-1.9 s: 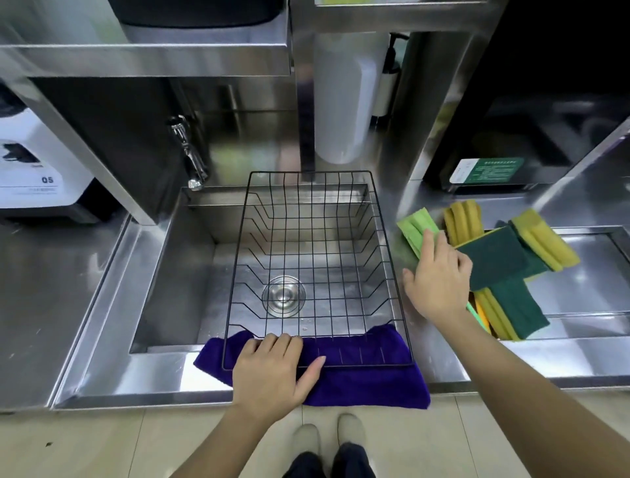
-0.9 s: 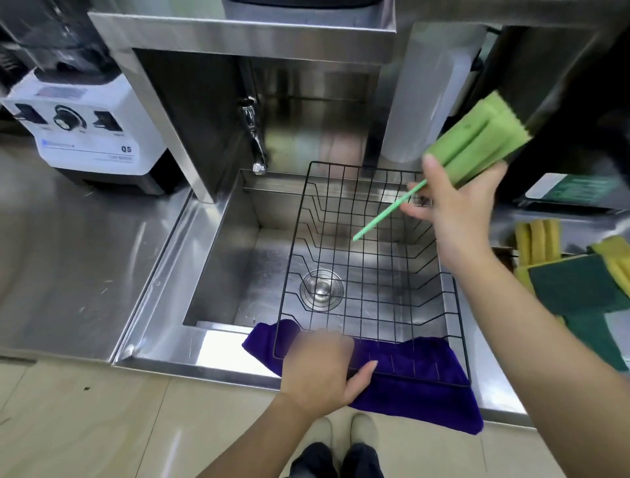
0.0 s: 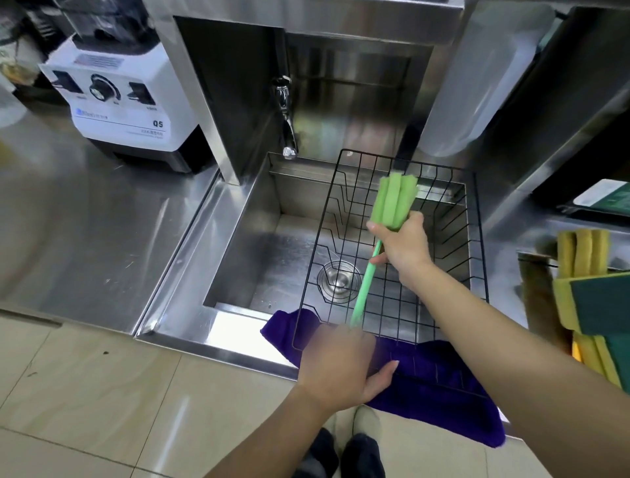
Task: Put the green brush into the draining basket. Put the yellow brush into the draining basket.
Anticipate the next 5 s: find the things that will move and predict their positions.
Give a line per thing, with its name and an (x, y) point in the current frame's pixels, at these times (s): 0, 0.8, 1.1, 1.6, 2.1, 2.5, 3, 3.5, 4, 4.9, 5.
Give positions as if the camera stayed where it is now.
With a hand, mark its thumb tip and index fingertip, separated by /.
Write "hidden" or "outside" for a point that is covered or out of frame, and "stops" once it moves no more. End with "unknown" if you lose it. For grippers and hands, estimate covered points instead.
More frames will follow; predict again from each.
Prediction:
green sponge brush: (379, 246) (348, 260) stops
yellow sponge brush: (582, 277) (582, 277) (582, 277) (582, 277) (582, 277) (579, 282) (563, 256) (457, 232) (376, 260) (375, 269) (375, 269)
left hand: (392, 352)/(359, 348) (391, 351)/(359, 347) (390, 351)/(359, 347) (391, 349)/(358, 347) (467, 387)/(426, 365) (465, 388)/(426, 365) (463, 388)/(426, 362) (398, 365)/(363, 342) (397, 358)/(365, 348) (401, 367)/(365, 350) (408, 372)/(370, 348)
right hand: (370, 222)/(391, 219) (335, 276)/(350, 278) (329, 268)/(355, 287) (415, 257)/(413, 270) (553, 322)/(549, 317) (548, 342)/(584, 329) (562, 295)/(551, 294) (455, 249)/(449, 255) (368, 276)/(375, 285) (412, 247)/(409, 257) (447, 241)/(444, 248)

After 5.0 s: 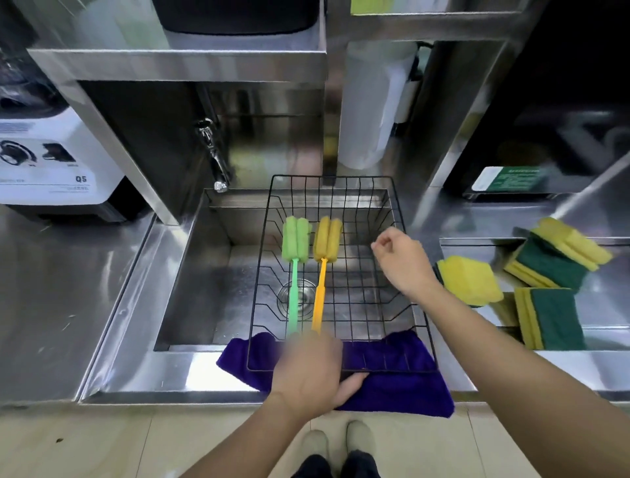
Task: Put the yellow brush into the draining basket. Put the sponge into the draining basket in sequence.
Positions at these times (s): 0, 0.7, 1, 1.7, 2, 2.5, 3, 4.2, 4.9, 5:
yellow and dark green sponge: (469, 281) (469, 286) (468, 247) (362, 318) (368, 319) stops
yellow and green sponge: (549, 318) (549, 318) (549, 318) (549, 318) (549, 318) (549, 318) (549, 318) (373, 254) (359, 281) (359, 280)
left hand: (362, 366)/(327, 353) (404, 368)/(371, 354) (404, 368)/(370, 352) (404, 369)/(372, 351) (405, 370)/(371, 354) (403, 367)/(370, 349) (421, 372)/(388, 348) (406, 377)/(381, 353) (403, 373)/(383, 359) (404, 374)/(384, 360)
right hand: (374, 240)/(373, 247) (458, 314)/(459, 260) (436, 246)/(480, 191) (384, 340)/(352, 287) (367, 325)/(365, 295) (372, 332)/(360, 289) (478, 265)/(487, 248) (372, 283)/(380, 233) (352, 287)/(346, 269) (351, 286)/(346, 269)

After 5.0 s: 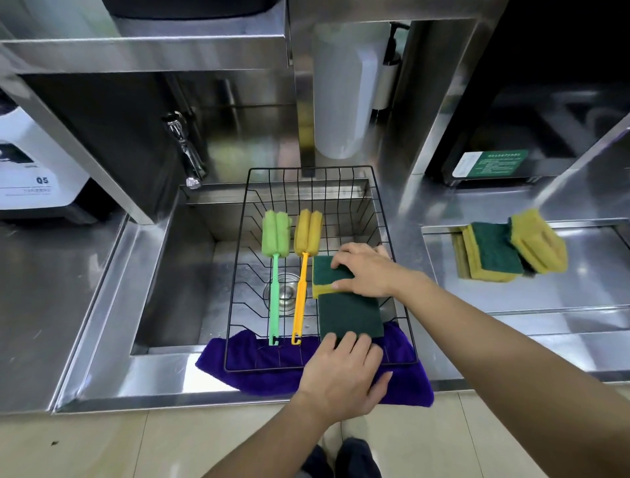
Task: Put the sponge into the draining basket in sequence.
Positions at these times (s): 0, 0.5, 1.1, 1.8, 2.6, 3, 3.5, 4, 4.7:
yellow and green sponge: (492, 251) (492, 251) (492, 251) (494, 245) (363, 210) (343, 230) (339, 229) (336, 229) (336, 235)
left hand: (385, 367)/(365, 353) (383, 364)/(365, 353) (385, 366)/(366, 348) (409, 367)/(385, 348) (374, 334)/(345, 333) (366, 335)/(338, 337) (365, 335)/(341, 335) stops
right hand: (331, 281)/(327, 263) (325, 288)/(314, 284) (339, 256)/(334, 225) (473, 259)/(514, 255) (365, 236)/(376, 205) (350, 237)/(347, 207) (361, 231)/(346, 213) (356, 234)/(341, 212) (311, 248)/(323, 212)

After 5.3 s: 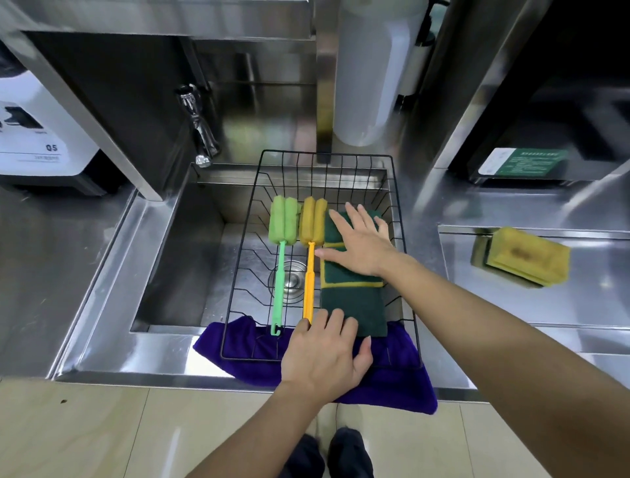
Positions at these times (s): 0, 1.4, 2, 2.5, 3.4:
stained yellow and green sponge: (528, 256) (410, 176) (348, 189) (350, 194) (349, 196)
left hand: (362, 332)/(339, 334) (403, 341)/(377, 335) (409, 343)/(382, 327) (408, 343)/(382, 324) (404, 348)/(381, 340)
right hand: (317, 248)/(331, 206) (407, 198)/(422, 150) (351, 203)/(355, 170) (372, 192)/(373, 181) (354, 194)/(349, 167)

